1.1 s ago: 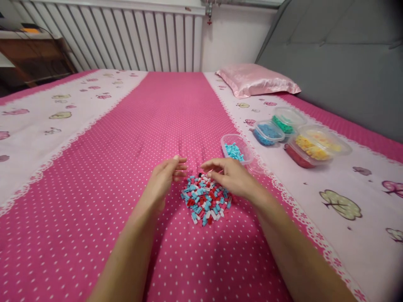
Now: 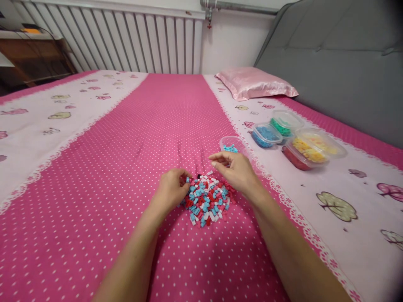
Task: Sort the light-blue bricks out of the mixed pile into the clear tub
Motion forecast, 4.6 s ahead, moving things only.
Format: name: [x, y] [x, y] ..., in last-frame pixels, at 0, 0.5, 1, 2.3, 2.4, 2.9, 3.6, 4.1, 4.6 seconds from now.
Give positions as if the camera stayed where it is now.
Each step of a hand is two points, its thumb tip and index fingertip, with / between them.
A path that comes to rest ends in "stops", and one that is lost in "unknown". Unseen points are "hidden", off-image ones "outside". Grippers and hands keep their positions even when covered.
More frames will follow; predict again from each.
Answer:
handful of light-blue bricks: [188, 180] [187, 175] [192, 174] [197, 174] [197, 174] [198, 174] [198, 175] [190, 172] [175, 177]
left hand: [188, 184]/[192, 180] [194, 181]/[194, 173] [198, 179]/[197, 172] [202, 179]/[201, 171] [201, 178]/[202, 171] [204, 179]/[201, 172] [203, 180]/[199, 175] [190, 173]/[192, 167] [174, 166]/[180, 167]
right hand: [214, 164]/[208, 160] [213, 164]/[208, 160] [211, 164]/[207, 162] [200, 177]/[198, 180] [200, 176]/[198, 181] [202, 177]/[203, 183] [204, 176]/[203, 181] [206, 170]/[204, 173] [206, 185]/[196, 183]

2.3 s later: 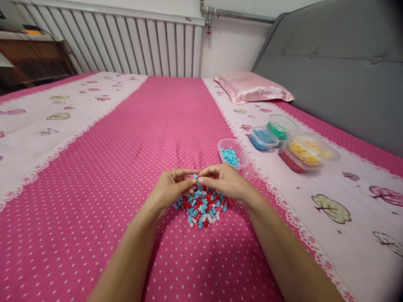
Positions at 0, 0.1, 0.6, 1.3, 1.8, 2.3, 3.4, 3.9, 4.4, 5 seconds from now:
handful of light-blue bricks: [195, 176] [195, 176] [197, 177] [196, 178] [189, 174] [174, 180] [176, 180] [191, 187] [192, 186] [164, 177]
left hand: [200, 181]/[200, 174] [200, 180]/[200, 174] [203, 181]/[200, 174] [201, 182]/[198, 177] [188, 176]/[191, 169] [173, 168]/[178, 169] [174, 169]/[180, 170] [188, 170]/[198, 169] [187, 169]/[197, 168] [164, 169]/[164, 168]
right hand: [198, 180]/[196, 182] [198, 179]/[197, 183] [201, 179]/[202, 185] [202, 179]/[201, 183] [205, 173]/[203, 175] [204, 187]/[195, 185] [201, 176]/[198, 175] [201, 170]/[197, 166] [201, 170]/[196, 165] [199, 191]/[189, 187]

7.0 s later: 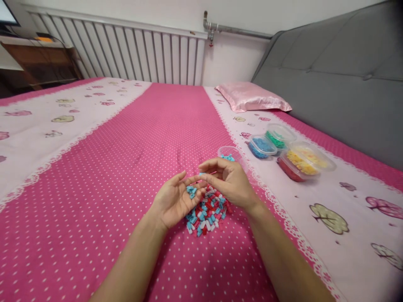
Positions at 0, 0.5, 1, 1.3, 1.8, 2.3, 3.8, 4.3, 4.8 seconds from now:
handful of light-blue bricks: [191, 191] [187, 188] [179, 185] [178, 185] [179, 185] [180, 185] [186, 188] [199, 193] [199, 192]
left hand: [188, 174]/[201, 177] [183, 175]/[194, 176] [177, 174]/[183, 175] [177, 175]/[183, 176] [178, 175]/[183, 175] [178, 175]/[184, 176] [184, 176]/[193, 177] [196, 177]/[210, 180] [196, 177]/[209, 178]
right hand: [202, 177]/[200, 169] [211, 171]/[208, 167] [226, 211]/[222, 199] [224, 205]/[219, 200] [221, 199]/[216, 197] [215, 190]/[210, 189] [210, 183]/[208, 178] [205, 181]/[207, 176] [204, 179]/[201, 173]

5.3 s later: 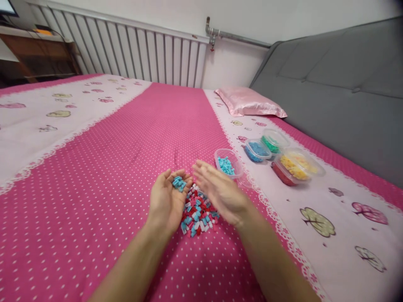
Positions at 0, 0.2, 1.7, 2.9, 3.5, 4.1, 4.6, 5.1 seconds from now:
handful of light-blue bricks: [179, 183] [178, 185] [245, 161] hidden hidden hidden hidden hidden
left hand: [173, 174]/[180, 171] [174, 178]/[180, 170] [141, 161]/[151, 151] [179, 221]/[183, 193] [187, 203]/[201, 186] [190, 199]/[197, 182] [177, 189]/[181, 177] [189, 191]/[193, 195]
right hand: [199, 167]/[195, 162] [186, 175]/[179, 170] [260, 145]/[247, 143] [213, 188]/[203, 176] [207, 190]/[194, 180] [208, 184]/[198, 179] [197, 195]/[189, 189] [205, 190]/[198, 186]

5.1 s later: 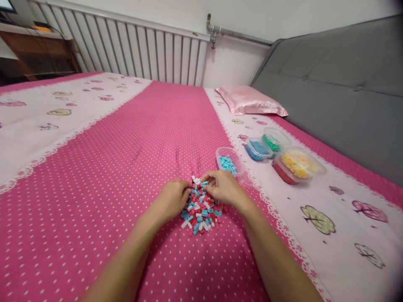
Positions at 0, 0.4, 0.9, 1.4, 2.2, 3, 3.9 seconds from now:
few light-blue bricks: [204, 183] [203, 180] [197, 175] [192, 183] hidden hidden hidden
left hand: [190, 189]/[195, 193] [189, 175]/[192, 175] [186, 174]/[195, 174] [185, 174]/[195, 172] [161, 174]/[158, 197] outside/[47, 301] [61, 281]/[54, 285]
right hand: [206, 188]/[200, 184] [204, 183]/[199, 179] [197, 180]/[193, 172] [200, 177]/[191, 170] [241, 179]/[242, 163] outside/[379, 278] outside

